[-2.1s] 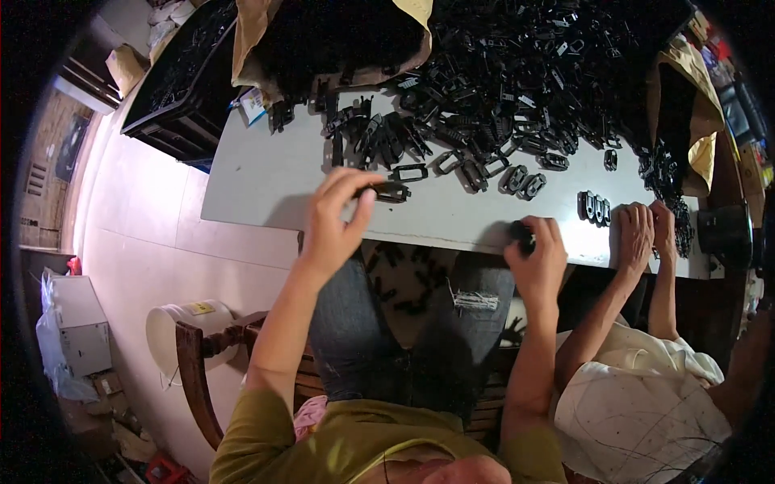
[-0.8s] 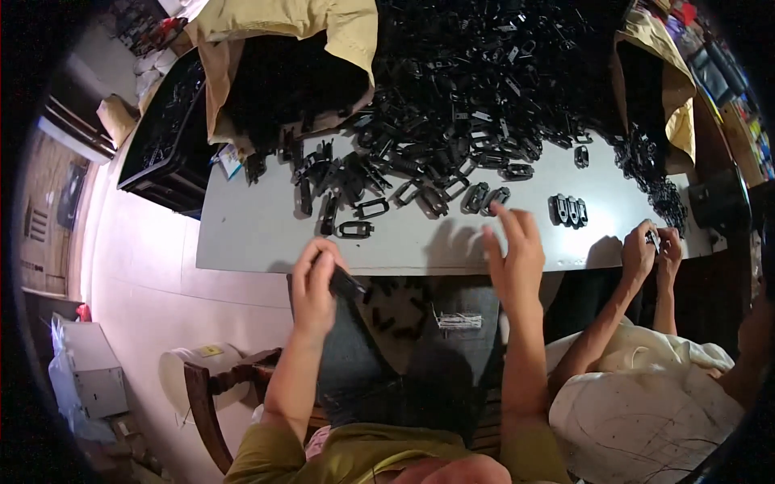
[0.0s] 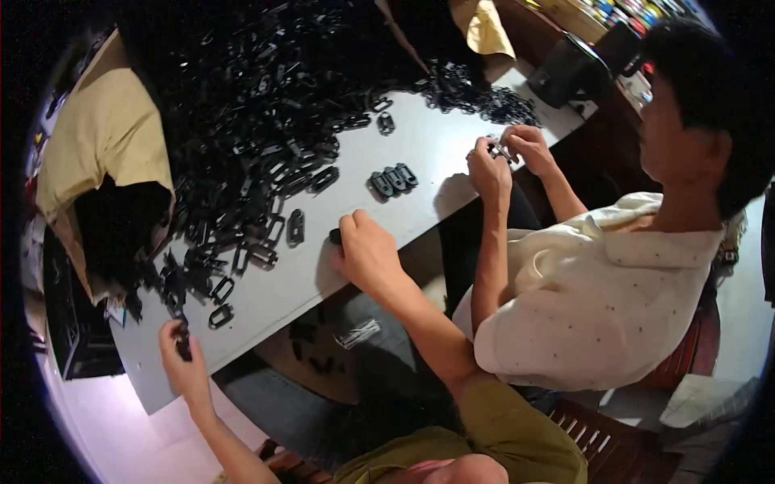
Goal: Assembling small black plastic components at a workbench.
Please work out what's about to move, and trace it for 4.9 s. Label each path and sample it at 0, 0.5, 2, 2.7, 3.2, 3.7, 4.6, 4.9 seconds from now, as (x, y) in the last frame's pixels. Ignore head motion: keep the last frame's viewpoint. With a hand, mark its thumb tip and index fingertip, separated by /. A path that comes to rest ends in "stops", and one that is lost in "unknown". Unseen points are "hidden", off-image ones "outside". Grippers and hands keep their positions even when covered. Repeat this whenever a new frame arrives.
black pronged clip lever: (183, 342) (244, 354) (280, 375) hidden hidden hidden hidden hidden
black oval clip frame: (337, 237) (272, 342) (311, 363) hidden hidden hidden hidden hidden
black pronged clip lever: (174, 311) (174, 311) (174, 311) (174, 311) (250, 343) (264, 349) (270, 377) (276, 372)
black oval clip frame: (295, 226) (295, 226) (295, 226) (311, 237) (289, 306) (263, 351) (290, 363) (284, 363)
left hand: (190, 341)/(178, 324) (262, 351)/(260, 342) (292, 375)/(284, 359) (185, 312)/(171, 309) (254, 350)/(238, 332) (275, 349)/(259, 335) (291, 371)/(274, 346) (302, 372)/(278, 345)
right hand: (339, 252)/(344, 233) (294, 352)/(271, 327) (310, 377)/(311, 360) (327, 242)/(327, 228) (315, 306)/(296, 289) (299, 356)/(272, 335) (317, 368)/(312, 351) (306, 367)/(291, 343)

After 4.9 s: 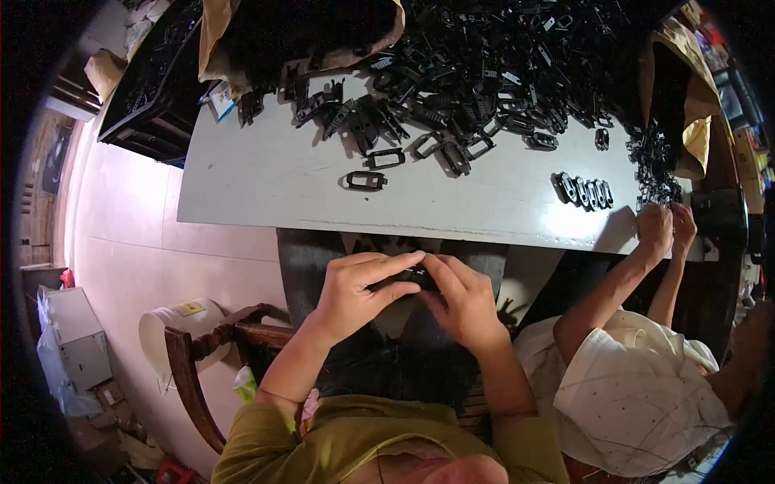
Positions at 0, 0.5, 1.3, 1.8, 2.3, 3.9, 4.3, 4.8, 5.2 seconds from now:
black pronged clip lever: (397, 277) (408, 281) (404, 290) (383, 285) hidden hidden hidden hidden hidden
black oval clip frame: (424, 277) (432, 284) (443, 294) (422, 296) hidden hidden hidden hidden hidden
row of black oval clip frames: (582, 191) (582, 191) (582, 191) (582, 191) (585, 193) (447, 159) (444, 160) (448, 162) (451, 163)
brown paper sack of parts: (300, 34) (300, 34) (300, 34) (300, 34) (300, 34) (300, 34) (300, 34) (306, 11) (308, 2)
black rectangular open frame: (364, 180) (364, 180) (364, 180) (364, 180) (381, 180) hidden hidden hidden hidden
left hand: (417, 293)/(418, 252) (405, 293)/(416, 261) (410, 300)/(415, 275) (382, 289)/(390, 266) (399, 230)/(409, 183) (367, 118)/(357, 78) (258, 78)/(249, 73) (234, 82)/(215, 77) (234, 59)/(239, 61)
right hand: (418, 288)/(428, 259) (431, 291)/(435, 265) (421, 311)/(430, 288) (409, 304)/(419, 297) (552, 186)/(588, 166) (421, 175)/(435, 133) (422, 175)/(437, 135) unknown

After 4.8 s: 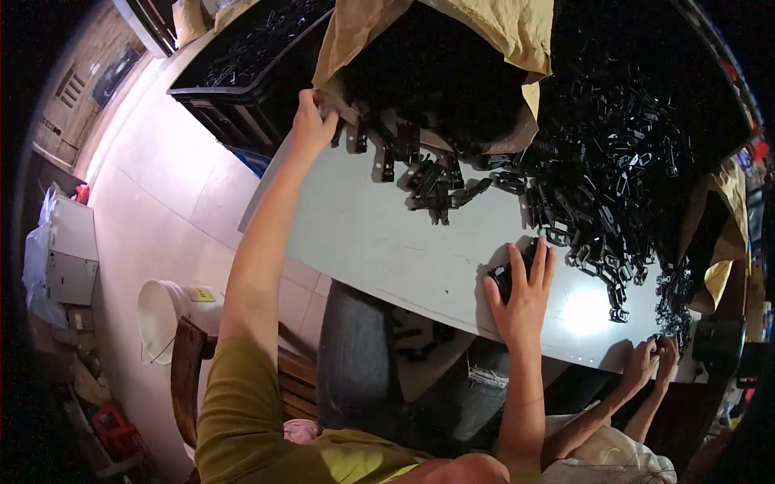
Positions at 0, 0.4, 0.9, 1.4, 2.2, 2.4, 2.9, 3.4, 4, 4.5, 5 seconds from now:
small blue and white packet: hidden hidden hidden hidden hidden hidden hidden hidden (318, 96) (159, 326) (166, 343)
brown paper sack of parts: (436, 73) (442, 65) (446, 55) (444, 54) (454, 59) (458, 65) (428, 51) (447, 50) stops
left hand: (335, 107)/(317, 93) (344, 85)/(345, 87) (358, 108)/(359, 98) (352, 85)/(349, 83) (350, 99)/(344, 98) (349, 100)/(341, 94) (310, 98)/(324, 109) (371, 104)/(349, 70) (318, 96)/(316, 92) (160, 334)/(158, 330) (197, 343)/(175, 329)

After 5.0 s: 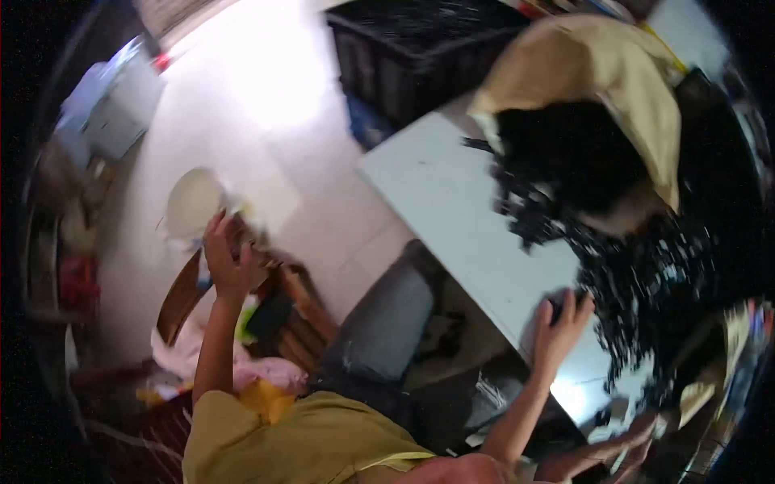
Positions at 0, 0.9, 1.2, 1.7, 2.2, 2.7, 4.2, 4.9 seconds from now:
row of black oval clip frames: (562, 307) (587, 311) stops
small blue and white packet: (216, 224) (216, 259) stops
black oval clip frame: hidden (543, 314) (533, 314) (521, 326) (516, 347) hidden hidden hidden
black pronged clip lever: hidden hidden (523, 272) (506, 301) (507, 325) hidden hidden hidden
black pronged clip lever: hidden (544, 284) (544, 284) (544, 284) (544, 284) (543, 288) (525, 326) hidden
black oval clip frame: hidden hidden (563, 319) (563, 319) (563, 319) (556, 322) (532, 344) (519, 292)
left hand: (251, 240)/(240, 215) (522, 266)/(539, 242) (513, 278)/(531, 267) (517, 302)/(518, 295) (508, 332)/(519, 319) (528, 279)/(536, 278) (518, 334)/(533, 323) (507, 273)/(513, 268)
right hand: (551, 306)/(573, 292) (555, 335)/(566, 326) (527, 326)/(538, 319) (509, 331)/(528, 314) (499, 348)/(516, 335) (545, 328)/(556, 322) (507, 341)/(522, 349) (509, 300)/(515, 295)

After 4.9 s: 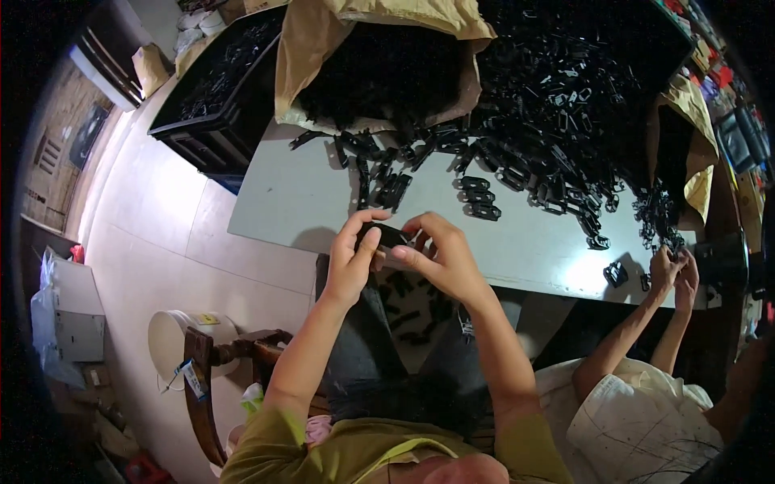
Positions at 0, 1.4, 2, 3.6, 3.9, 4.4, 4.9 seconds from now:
black oval clip frame: (484, 211) (475, 220) (465, 255) hidden hidden hidden hidden
black pronged clip lever: (398, 191) (411, 259) (411, 267) hidden hidden hidden hidden
black pronged clip lever: (363, 194) (363, 194) (363, 194) (355, 191) (374, 232) (390, 251) (406, 263)
black oval clip frame: (478, 196) (478, 196) (478, 196) (474, 201) (446, 240) (417, 250) (438, 267)
left hand: (378, 226)/(386, 217) (416, 264)/(417, 251) (417, 272)/(418, 251) (360, 215)/(360, 198) (363, 235)/(364, 226) (399, 254)/(403, 237) (414, 271)/(414, 250)
right hand: (401, 246)/(409, 237) (484, 232)/(485, 215) (465, 264)/(465, 240) (480, 211)/(481, 200) (446, 250)/(447, 230) (425, 265)/(420, 242) (417, 279)/(434, 266)

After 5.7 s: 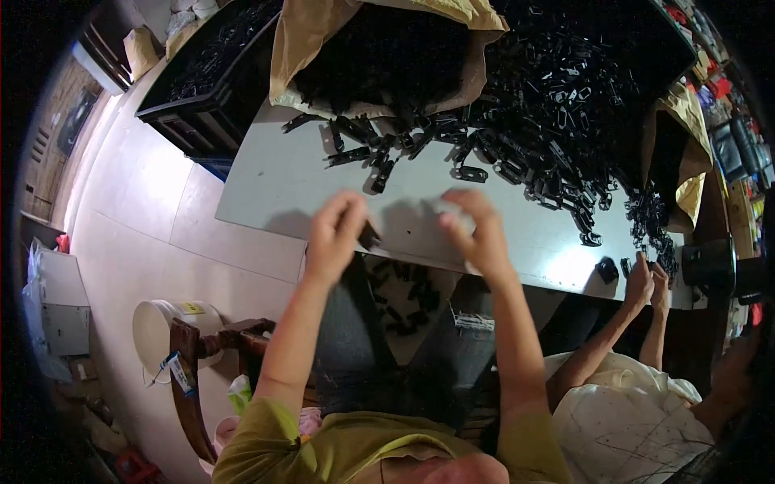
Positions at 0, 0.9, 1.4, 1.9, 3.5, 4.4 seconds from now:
black oval clip frame: (470, 174) (422, 224) (438, 234) (453, 273) hidden hidden
black pronged clip lever: (381, 177) (398, 223) (399, 237) (418, 253) (437, 277) hidden
left hand: (365, 204)/(372, 209) (404, 216)/(413, 201) (399, 237)/(416, 214) (412, 259)/(420, 226) (433, 279)/(448, 265) (457, 262)/(473, 234)
right hand: (449, 214)/(453, 199) (434, 239)/(428, 216) (433, 256)/(426, 230) (429, 277)/(439, 251) (490, 182)/(500, 169) (625, 209)/(644, 196)

